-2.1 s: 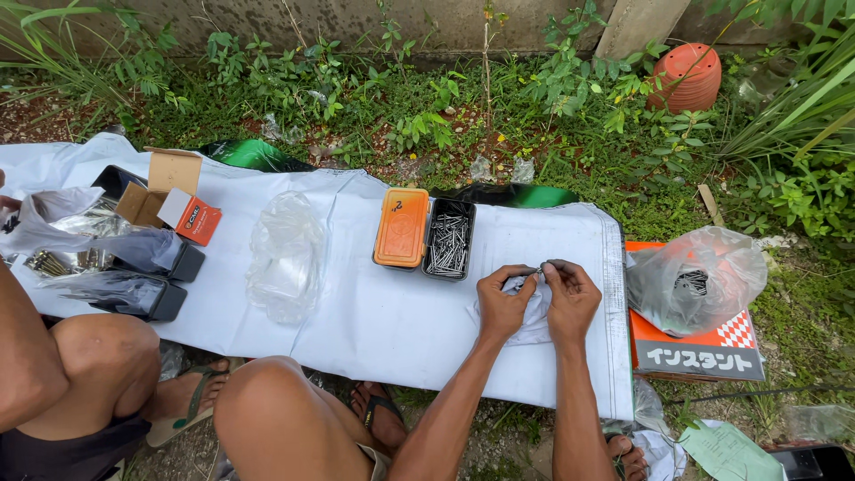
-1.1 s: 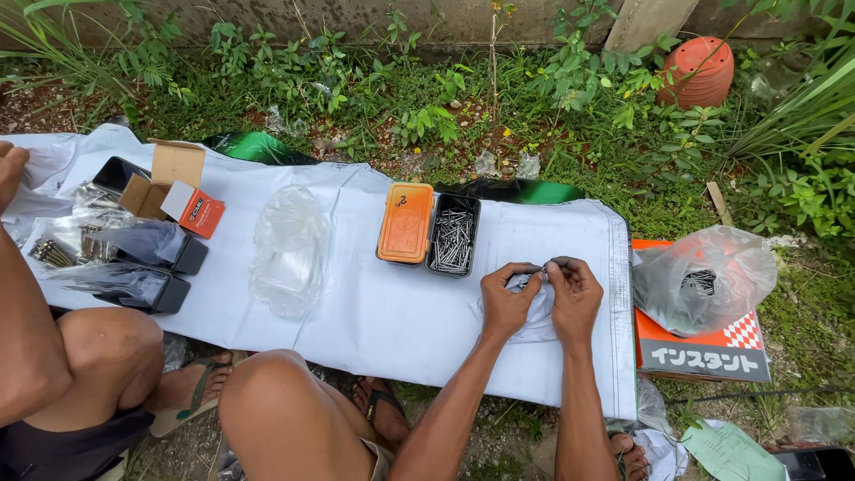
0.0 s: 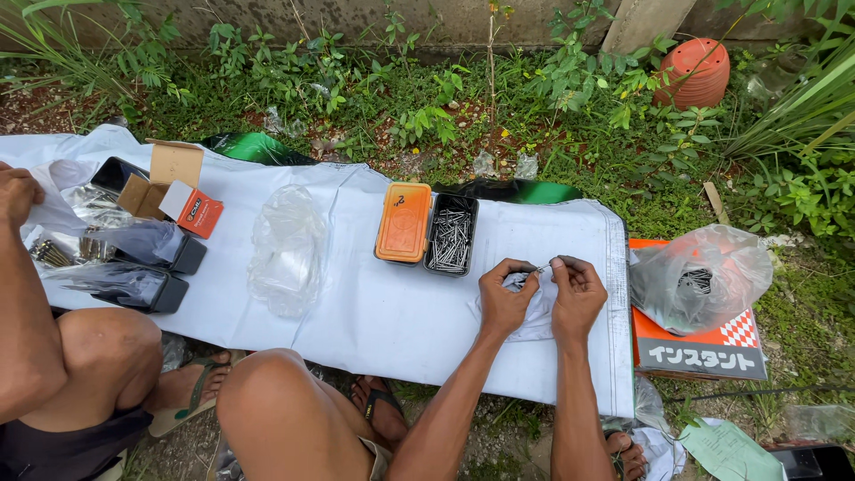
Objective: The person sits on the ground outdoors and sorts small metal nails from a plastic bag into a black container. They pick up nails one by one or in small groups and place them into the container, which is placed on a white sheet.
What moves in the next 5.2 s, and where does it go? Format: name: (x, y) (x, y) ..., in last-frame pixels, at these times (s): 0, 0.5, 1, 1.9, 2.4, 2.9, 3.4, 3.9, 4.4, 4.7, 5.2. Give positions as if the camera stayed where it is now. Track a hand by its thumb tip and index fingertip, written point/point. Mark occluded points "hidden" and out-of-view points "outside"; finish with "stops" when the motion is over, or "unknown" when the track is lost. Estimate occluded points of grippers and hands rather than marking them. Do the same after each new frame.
small metal nail: (545, 266) (535, 270) (555, 264) (554, 264) (470, 228) hidden hidden hidden hidden hidden hidden
small metal nail: hidden hidden hidden hidden hidden hidden hidden hidden (562, 256) (520, 256) (534, 257)
left hand: (534, 275)/(536, 269) (528, 275)/(529, 271) (524, 269)/(527, 262) (531, 278)/(533, 272) (525, 269)/(524, 267) (519, 256)/(524, 265) (518, 261)/(518, 261) (512, 257)/(512, 256) (512, 253)/(515, 254) (515, 256)/(518, 256) (526, 263)/(521, 257)
right hand: (554, 259)/(559, 258) (538, 264)/(544, 260) (570, 264)/(574, 263) (569, 261)/(572, 260) (476, 225)/(472, 222) (718, 269)/(718, 263) (670, 286)/(680, 286) (689, 277)/(692, 278) (583, 251)/(586, 247) (526, 255)/(529, 252) (545, 252)/(546, 250)

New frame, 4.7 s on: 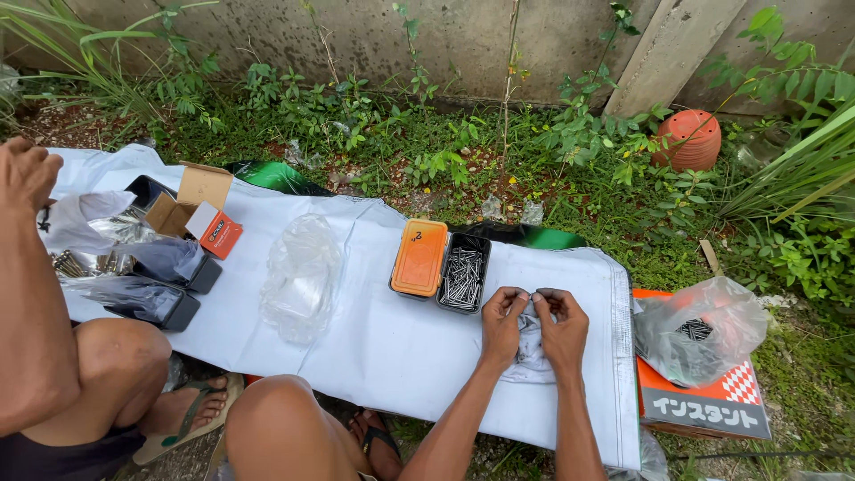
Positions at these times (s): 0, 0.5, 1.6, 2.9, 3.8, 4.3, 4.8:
small metal nail: (530, 295) (544, 297) (538, 298) hidden (538, 301) (544, 301) (517, 279)
left hand: (525, 295)/(528, 295) (535, 302)/(531, 296) (533, 301)/(530, 295) (525, 292)/(517, 287) (539, 303)/(532, 297) (541, 306)/(535, 300) (536, 301)/(533, 297)
right hand: (536, 294)/(539, 292) (555, 293)/(556, 290) (547, 295)/(547, 292) (514, 310)/(530, 309) (545, 293)/(544, 288) (551, 295)/(551, 294) (532, 266)/(533, 265)

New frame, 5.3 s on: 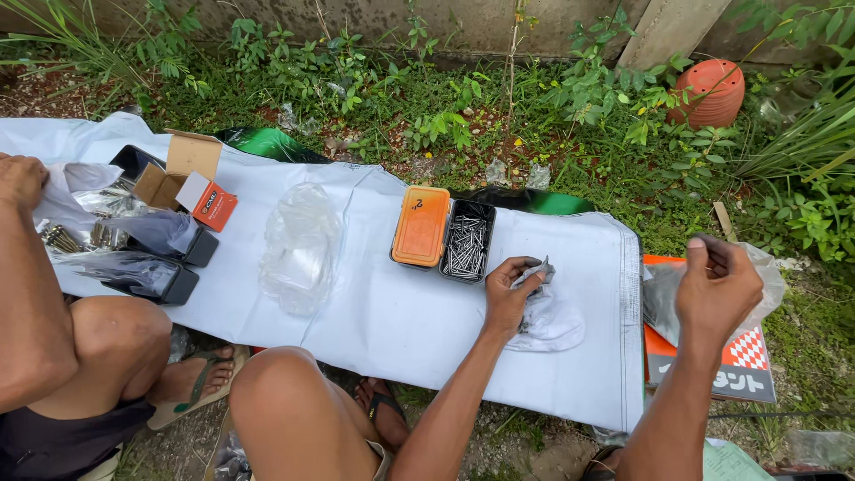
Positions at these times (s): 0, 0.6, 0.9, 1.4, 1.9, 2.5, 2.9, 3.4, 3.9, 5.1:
small metal nail: hidden hidden hidden hidden (559, 269) (540, 268) stops
left hand: (543, 274)/(537, 263) (529, 263)/(533, 261) (526, 261)/(531, 263) (525, 262)/(530, 261) (534, 264)/(533, 262) (540, 270)/(533, 263) (538, 275)/(532, 269) (542, 278)/(537, 273) stops
right hand: (698, 244)/(699, 237) (696, 303)/(691, 294) (687, 301)/(692, 297) (700, 295)/(710, 291) (569, 259)/(580, 260) (546, 266)/(544, 268) (544, 271)/(558, 267) (547, 274)/(556, 270) (557, 272)/(568, 271) (548, 274)/(557, 273)

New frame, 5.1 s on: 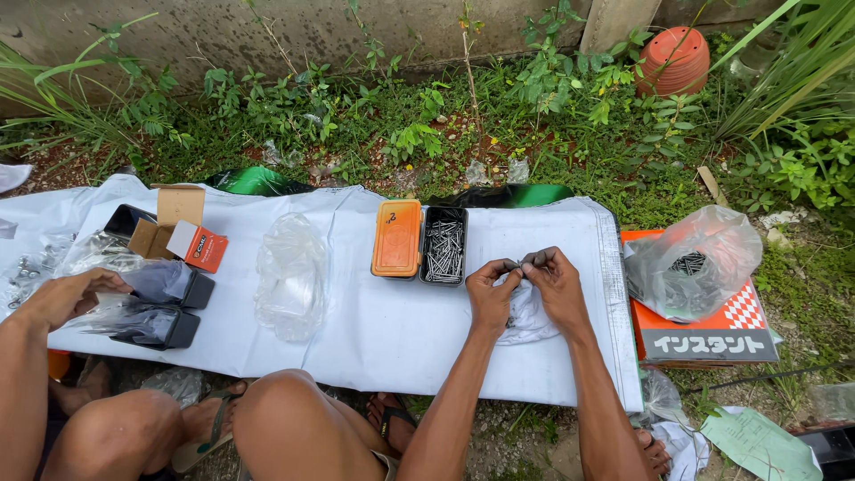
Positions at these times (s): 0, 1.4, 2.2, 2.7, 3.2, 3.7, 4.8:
small metal nail: (520, 266) (541, 258) (520, 267) (522, 268) (527, 265) (462, 247) hidden
right hand: (525, 264)/(534, 262) (562, 253)/(572, 252) (525, 262)/(538, 261) (525, 262)/(540, 264) (534, 258)/(546, 263) (466, 243)/(473, 248) (667, 274)/(673, 264)

